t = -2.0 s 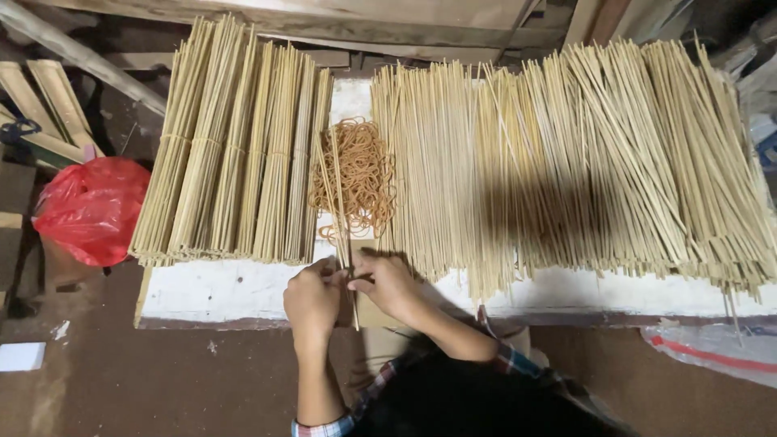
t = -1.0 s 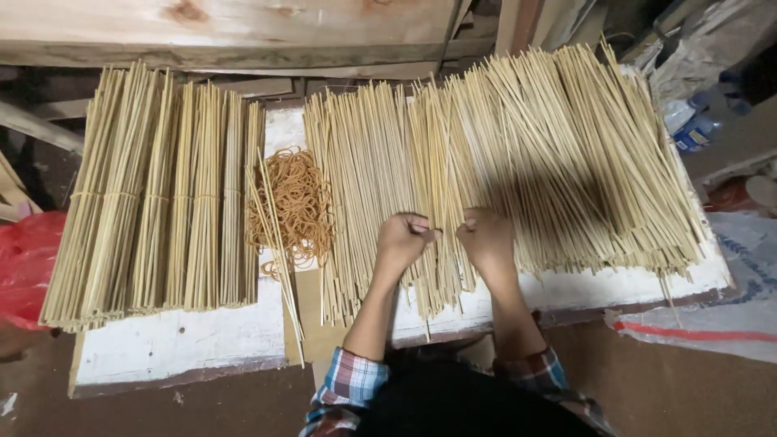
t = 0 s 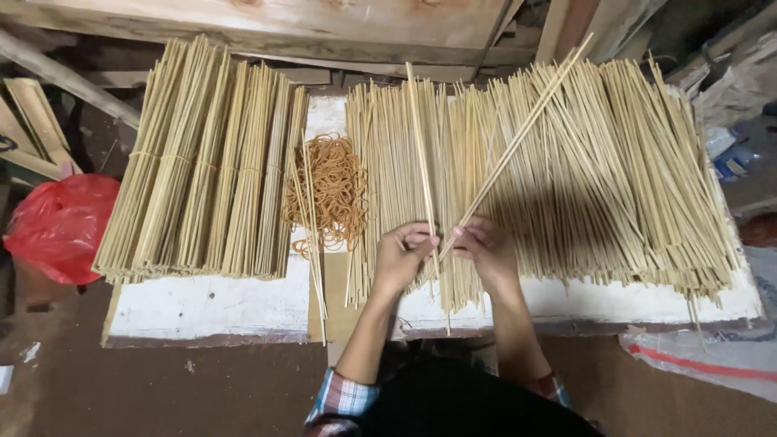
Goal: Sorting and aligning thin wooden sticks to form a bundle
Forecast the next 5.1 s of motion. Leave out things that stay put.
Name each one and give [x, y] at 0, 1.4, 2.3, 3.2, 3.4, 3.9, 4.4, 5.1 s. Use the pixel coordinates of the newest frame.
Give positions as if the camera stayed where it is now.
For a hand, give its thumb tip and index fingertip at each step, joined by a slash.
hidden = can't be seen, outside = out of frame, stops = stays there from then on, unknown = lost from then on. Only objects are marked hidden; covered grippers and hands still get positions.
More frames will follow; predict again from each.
small bunch of thin wooden sticks: [455, 182] [310, 231] [310, 231] [310, 231] [310, 231] hidden hidden hidden
small bunch of thin wooden sticks: hidden [474, 196] [480, 186] [452, 183] [426, 187] [315, 240] stops
left hand: [439, 244]/[434, 231] [470, 228]/[462, 226] [473, 222]/[466, 223] [462, 235]/[456, 222] [429, 249]/[425, 232] [316, 291]/[301, 280] [448, 242]/[444, 237] [443, 239]/[440, 227]
right hand: [456, 228]/[460, 221] [480, 238]/[482, 229] [484, 234]/[489, 226] [465, 236]/[466, 228] [435, 264]/[436, 243] [318, 290]/[323, 253] [452, 241]/[457, 231] [447, 245]/[452, 235]

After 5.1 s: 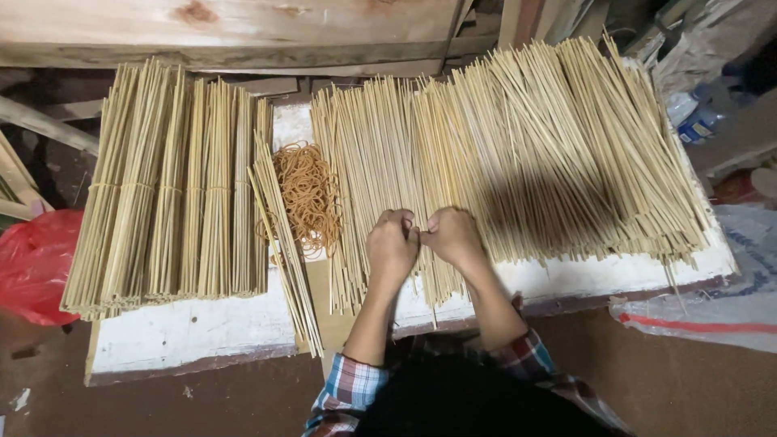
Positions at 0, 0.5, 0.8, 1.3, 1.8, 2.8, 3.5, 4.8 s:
small bunch of thin wooden sticks: [419, 197] [423, 154] [427, 159] [426, 158] [311, 201] [287, 241] hidden hidden
small bunch of thin wooden sticks: hidden hidden hidden hidden hidden [419, 197] [433, 172] [453, 163]
left hand: [417, 235]/[413, 224] [432, 233]/[435, 226] [429, 226]/[430, 212] [428, 228]/[427, 213] [333, 273]/[327, 259] [417, 242]/[416, 241] [444, 234]/[442, 225] [441, 231]/[438, 216]
right hand: [423, 241]/[427, 230] [436, 236]/[436, 221] [439, 232]/[441, 222] [458, 226]/[458, 220] [349, 289]/[345, 273] [425, 237]/[437, 226] [443, 237]/[450, 222] [455, 227]/[463, 230]

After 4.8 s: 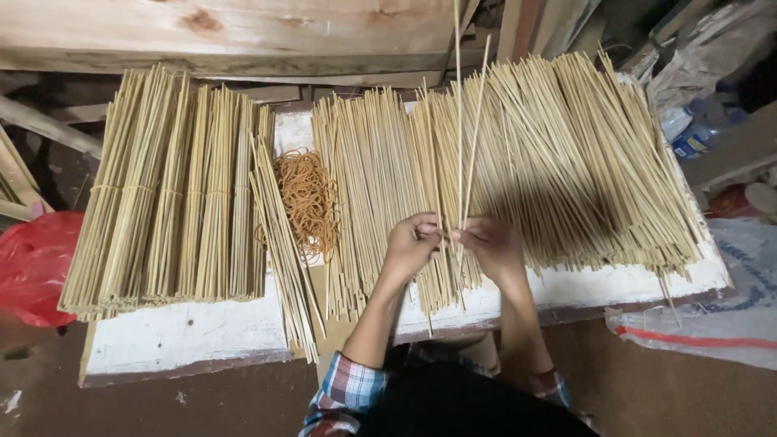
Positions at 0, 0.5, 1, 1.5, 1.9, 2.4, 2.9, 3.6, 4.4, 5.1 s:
small bunch of thin wooden sticks: [454, 170] [297, 221] [288, 233] [289, 243] hidden hidden hidden hidden hidden hidden
small bunch of thin wooden sticks: hidden hidden hidden hidden [424, 206] [442, 169] [322, 203] [281, 247] hidden hidden
left hand: [441, 237]/[438, 222] [303, 286]/[304, 277] [291, 276]/[277, 271] [423, 255]/[417, 247] [425, 250]/[426, 248] [443, 247]/[439, 238] [337, 271]/[332, 266] [410, 256]/[406, 251] [448, 236]/[445, 229] [440, 230]/[438, 217]
right hand: [455, 233]/[463, 236] [323, 294]/[326, 276] [307, 302]/[306, 281] [421, 261]/[430, 247] [424, 251]/[432, 235] [441, 256]/[445, 242] [348, 277]/[353, 259] [440, 237]/[448, 249] [450, 242]/[456, 231] [449, 237]/[450, 224]

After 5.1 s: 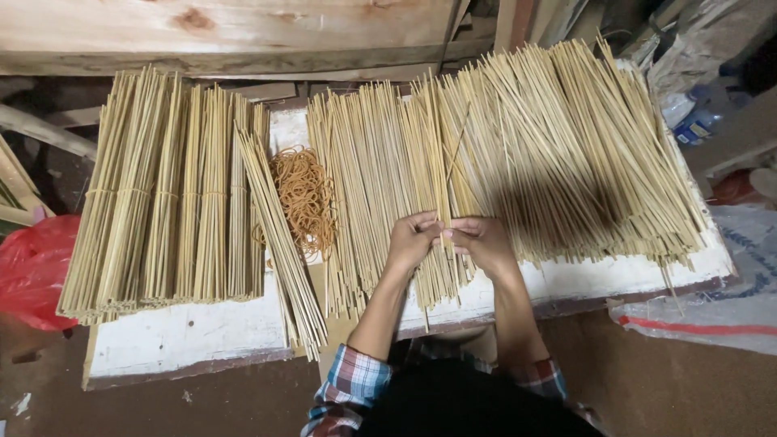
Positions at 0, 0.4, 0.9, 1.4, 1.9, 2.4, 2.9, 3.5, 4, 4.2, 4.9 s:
small bunch of thin wooden sticks: [442, 180] [441, 180] [436, 173] [400, 191] [412, 178] [423, 170] [413, 165] [287, 237] [286, 243] hidden hidden
left hand: [439, 226]/[436, 213] [444, 228]/[436, 217] [435, 233]/[430, 221] [413, 240]/[407, 228] [420, 246]/[413, 233] [422, 247]/[424, 232] [393, 252]/[395, 232] [291, 297]/[268, 277] [426, 209]/[425, 205] [431, 209]/[425, 208] [436, 219]/[437, 215]
right hand: [447, 233]/[448, 220] [451, 233]/[451, 221] [460, 202]/[463, 197] [485, 204]/[480, 219] [416, 232]/[417, 221] [425, 229]/[428, 222] [397, 240]/[401, 225] [306, 303]/[309, 295] [439, 204]/[442, 198] [445, 206]/[447, 196] [452, 182]/[455, 168]

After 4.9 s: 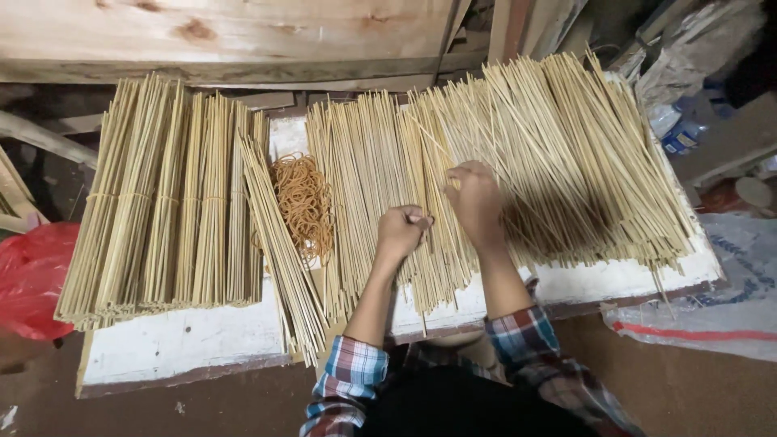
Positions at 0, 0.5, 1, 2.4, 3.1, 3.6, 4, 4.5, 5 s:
small bunch of thin wooden sticks: [435, 188] [421, 190] [420, 190] [290, 228] [279, 253] hidden hidden hidden hidden
small bunch of thin wooden sticks: hidden hidden hidden hidden hidden [426, 200] [431, 182] [423, 186] [345, 195]
left hand: [429, 224]/[431, 220] [415, 231]/[414, 231] [420, 235]/[419, 229] [303, 299]/[300, 291] [405, 250]/[405, 247] [429, 227]/[436, 230] [428, 220]/[428, 217] [424, 219]/[421, 213] [349, 254]/[342, 243]
right hand: [445, 188]/[447, 174] [446, 192]/[452, 195] [434, 201]/[448, 195] [317, 278]/[315, 257] [428, 225]/[436, 223] [418, 228]/[429, 219] [439, 221]/[445, 213] [433, 221]/[439, 214] [368, 260]/[369, 244]

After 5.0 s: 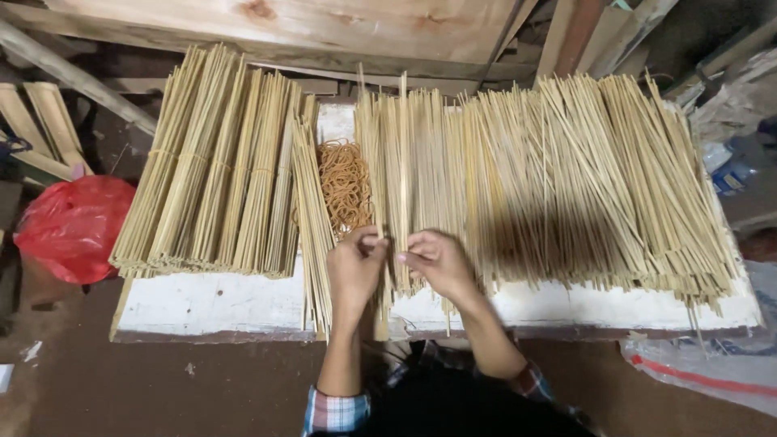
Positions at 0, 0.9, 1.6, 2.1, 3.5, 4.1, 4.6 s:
small bunch of thin wooden sticks: [391, 188] [322, 232] hidden hidden hidden hidden hidden
small bunch of thin wooden sticks: hidden hidden [483, 169] [457, 181] [318, 237] hidden hidden
small bunch of thin wooden sticks: hidden hidden hidden hidden hidden [454, 209] [472, 182]
left hand: [387, 246]/[381, 235] [455, 241]/[453, 238] [478, 246]/[479, 235] [454, 245]/[455, 235] [448, 255]/[443, 248] [453, 247]/[449, 239] [469, 249]/[466, 236]
right hand: [403, 255]/[405, 240] [461, 236]/[471, 228] [475, 227]/[474, 215] [457, 224]/[463, 216] [457, 226]/[464, 222] [447, 237]/[457, 227] [468, 232]/[470, 216]

